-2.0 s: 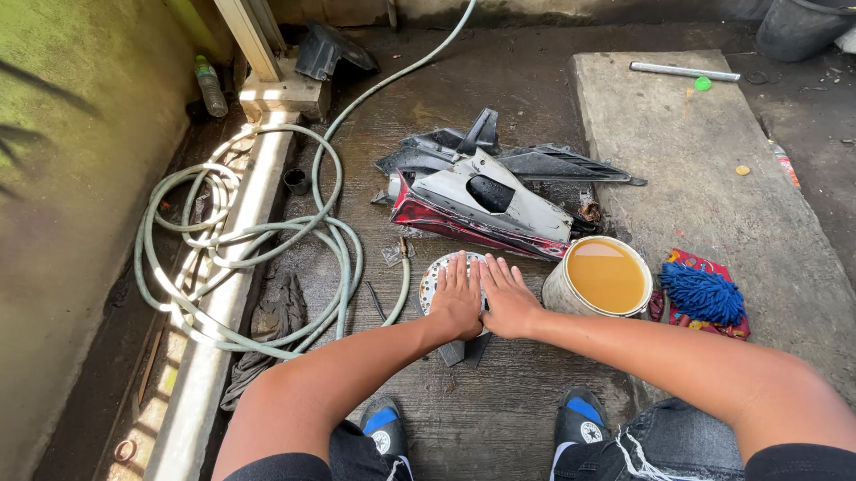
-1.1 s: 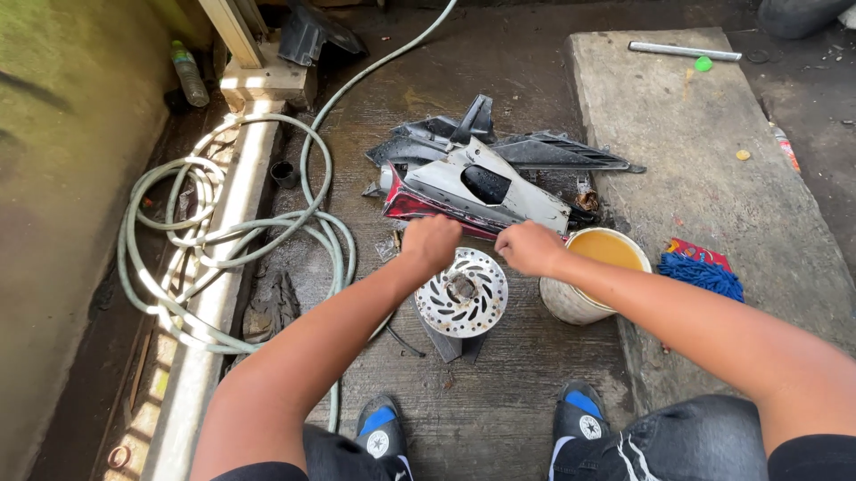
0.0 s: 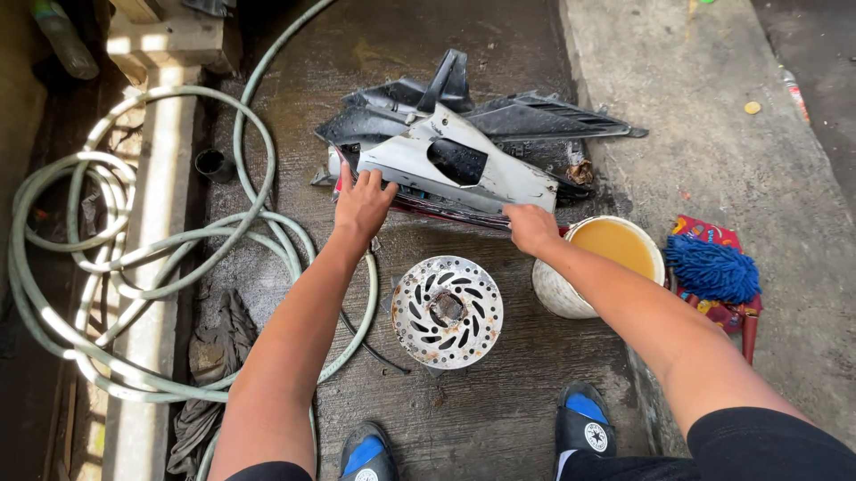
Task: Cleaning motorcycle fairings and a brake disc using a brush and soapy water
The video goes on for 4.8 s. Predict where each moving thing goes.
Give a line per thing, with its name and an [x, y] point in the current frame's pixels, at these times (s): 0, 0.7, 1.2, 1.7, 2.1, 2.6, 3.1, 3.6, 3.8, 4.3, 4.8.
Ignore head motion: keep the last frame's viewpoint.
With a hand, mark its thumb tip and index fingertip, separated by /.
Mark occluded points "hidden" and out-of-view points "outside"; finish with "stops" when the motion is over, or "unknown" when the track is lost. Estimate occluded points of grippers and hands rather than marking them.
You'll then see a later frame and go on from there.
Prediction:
red and black fairing panel: [448, 211] [446, 210] [424, 256] [413, 294] [409, 286] [404, 298] [431, 298] [436, 297] stops
pale green water hose with nozzle: [372, 294] [372, 294] [372, 294] [372, 294] [372, 294] [372, 294] [372, 294] [372, 294] [372, 294] [372, 294] [292, 371]
left hand: [380, 196]/[387, 190] [362, 200]/[371, 192] [345, 231]/[311, 217] [336, 265]/[304, 260] [355, 351]/[372, 250] [365, 363]/[395, 275] [379, 359]/[416, 281] [375, 366]/[416, 284] [381, 361]/[419, 283] [260, 219]/[238, 206] [341, 374]/[330, 339]
right hand: [513, 225]/[506, 217] [521, 205]/[512, 197] [505, 243]/[505, 203] [520, 304]/[468, 240] [499, 311]/[452, 254] [491, 322]/[444, 268] [506, 318]/[464, 267] [514, 309]/[472, 264] [520, 307]/[478, 257] [503, 310]/[482, 233] [494, 221]/[493, 204]

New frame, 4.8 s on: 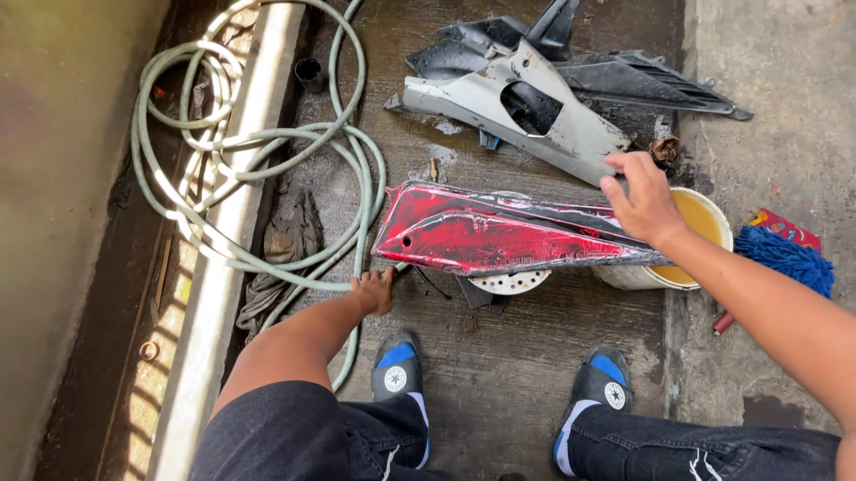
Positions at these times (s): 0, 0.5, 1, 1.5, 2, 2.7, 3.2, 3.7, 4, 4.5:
pale green water hose with nozzle: [350, 286] [365, 226] [337, 179] [462, 317] [504, 302] [448, 283] [412, 296] stops
left hand: [393, 300]/[387, 266] [356, 242]/[341, 246] [296, 185]/[281, 212] [371, 284]/[363, 283] [411, 187]/[412, 206] [415, 194]/[429, 197] [421, 214]/[414, 222] [421, 215]/[416, 221] [417, 215]/[425, 222] [421, 219]/[417, 224]
right hand: [604, 179]/[605, 161] [609, 184]/[613, 162] [603, 198]/[610, 168] [479, 198]/[470, 202] [442, 259]/[449, 223] [416, 280]/[411, 265] [401, 289]/[398, 285] [406, 284]/[402, 279] stops

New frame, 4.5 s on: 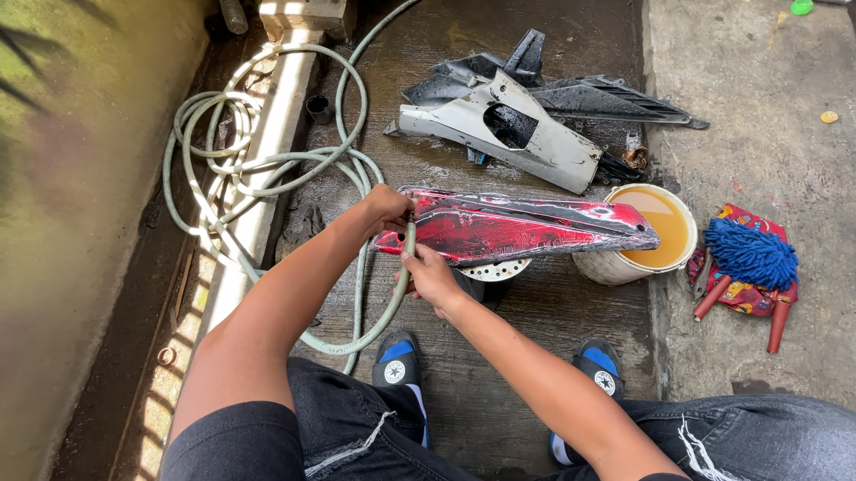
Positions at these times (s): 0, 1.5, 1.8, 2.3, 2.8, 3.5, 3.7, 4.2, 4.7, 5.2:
red and black fairing panel: [511, 227] [511, 227] [511, 227] [511, 227] [493, 217] [511, 231] [513, 232] [518, 234] [511, 236] [525, 240]
pale green water hose with nozzle: [408, 247] [398, 261] [400, 190] [360, 207] [267, 241] [334, 235] [352, 230] [392, 219] [349, 212] [419, 224]
left hand: [414, 204]/[412, 210] [410, 241]/[404, 229] [399, 209]/[392, 203] [366, 209]/[359, 206] [370, 219]/[358, 224] [442, 220]/[429, 214] [455, 219]/[444, 213] [490, 213]/[476, 212] [442, 198]/[431, 191] [518, 215]/[508, 212]
right hand: [403, 255]/[401, 251] [398, 240]/[421, 238] [415, 223]/[424, 213] [559, 204]/[562, 193] [572, 229]/[568, 225] [621, 216]/[614, 209] [623, 219]/[615, 212] [629, 219]/[619, 215] [636, 222]/[631, 215] [647, 225]/[638, 216]

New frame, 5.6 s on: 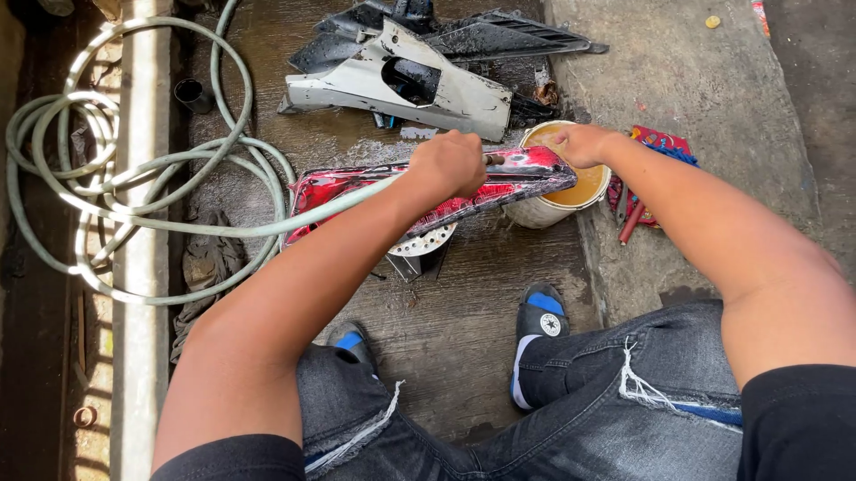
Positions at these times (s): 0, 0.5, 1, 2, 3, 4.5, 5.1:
red and black fairing panel: [448, 202] [421, 186] [432, 182] [411, 186] [414, 184] [450, 195] [418, 187]
pale green water hose with nozzle: [372, 191] [374, 197] [253, 249] [146, 254] [164, 243] [326, 214] [297, 214]
left hand: [473, 172]/[464, 170] [480, 178]/[472, 179] [367, 212]/[368, 213] [284, 217]/[268, 225] [251, 185]/[246, 185] [431, 186]/[426, 189] [290, 219]/[303, 215]
right hand: [567, 151]/[556, 147] [558, 149]/[545, 150] [556, 154]/[548, 142] [518, 194]/[495, 136] [526, 187]/[502, 127] [540, 170]/[516, 130] [512, 198]/[478, 148]

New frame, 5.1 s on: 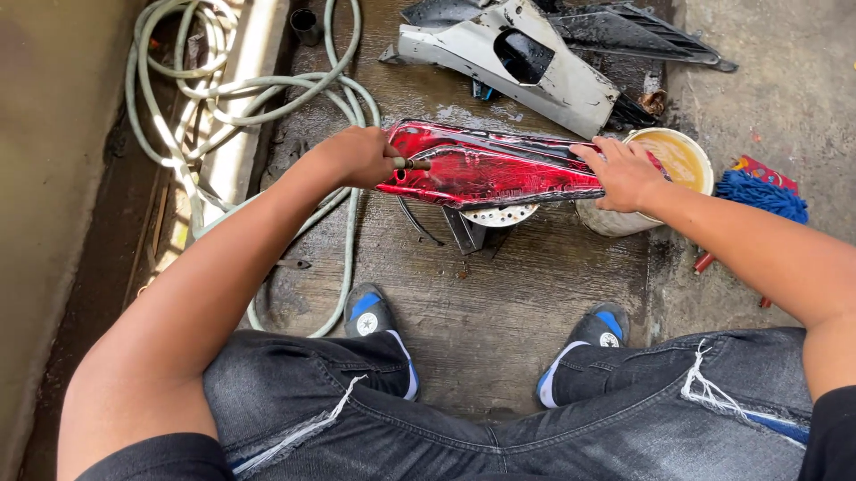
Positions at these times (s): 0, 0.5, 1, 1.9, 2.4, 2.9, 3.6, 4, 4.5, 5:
red and black fairing panel: [511, 168] [526, 130] [532, 120] [529, 175] [528, 176] [530, 177] [547, 187] [565, 194] [537, 187] [522, 170]
pale green water hose with nozzle: [396, 163] [391, 129] [404, 111] [294, 158] [297, 158] [312, 153] [409, 155] [456, 167] [488, 173] [497, 187]
left hand: [390, 166]/[399, 167] [395, 127]/[392, 134] [394, 111]/[395, 119] [379, 132]/[376, 138] [381, 143]/[379, 146] [394, 164]/[390, 159] [498, 164]/[495, 163] [553, 177]/[546, 178] [593, 178]/[583, 182] [603, 179]/[609, 169]
right hand: [595, 206]/[575, 147] [606, 137]/[589, 123] [603, 146]/[612, 149] [601, 185]/[602, 166] [592, 189]/[594, 166] [589, 189]/[593, 166] [623, 144]/[622, 144] [645, 134]/[636, 154] [646, 142]/[630, 168] [653, 143]/[638, 164]

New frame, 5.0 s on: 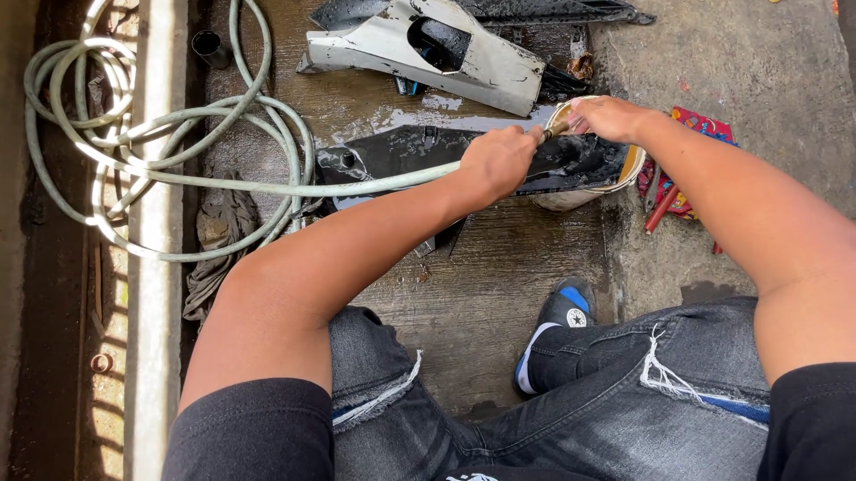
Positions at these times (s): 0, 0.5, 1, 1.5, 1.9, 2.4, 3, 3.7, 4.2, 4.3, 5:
red and black fairing panel: [455, 152] [456, 159] [456, 160] [467, 161] [467, 162] [455, 164] [463, 160] [402, 165] stops
pale green water hose with nozzle: [425, 175] [429, 181] [430, 181] [382, 181] [314, 191] [301, 189] [312, 185] [207, 194] [217, 180] [217, 183] [327, 126]
left hand: [525, 148]/[531, 136] [532, 153]/[536, 143] [540, 171]/[536, 170] [497, 171]/[476, 181] [432, 161]/[412, 179] [389, 151]/[388, 152] [414, 150]/[414, 153] [324, 152]/[326, 154] [334, 150]/[338, 159] [329, 152]/[340, 156] [318, 136]/[331, 135]
right hand: [574, 101]/[566, 124] [585, 84]/[575, 115] [584, 92]/[578, 121] [578, 99]/[577, 118] [563, 94]/[566, 108] [540, 115]/[543, 114] [540, 115]/[539, 115] [362, 180]/[361, 153] [365, 166]/[358, 154] [362, 171]/[358, 157] [361, 140]/[342, 114]

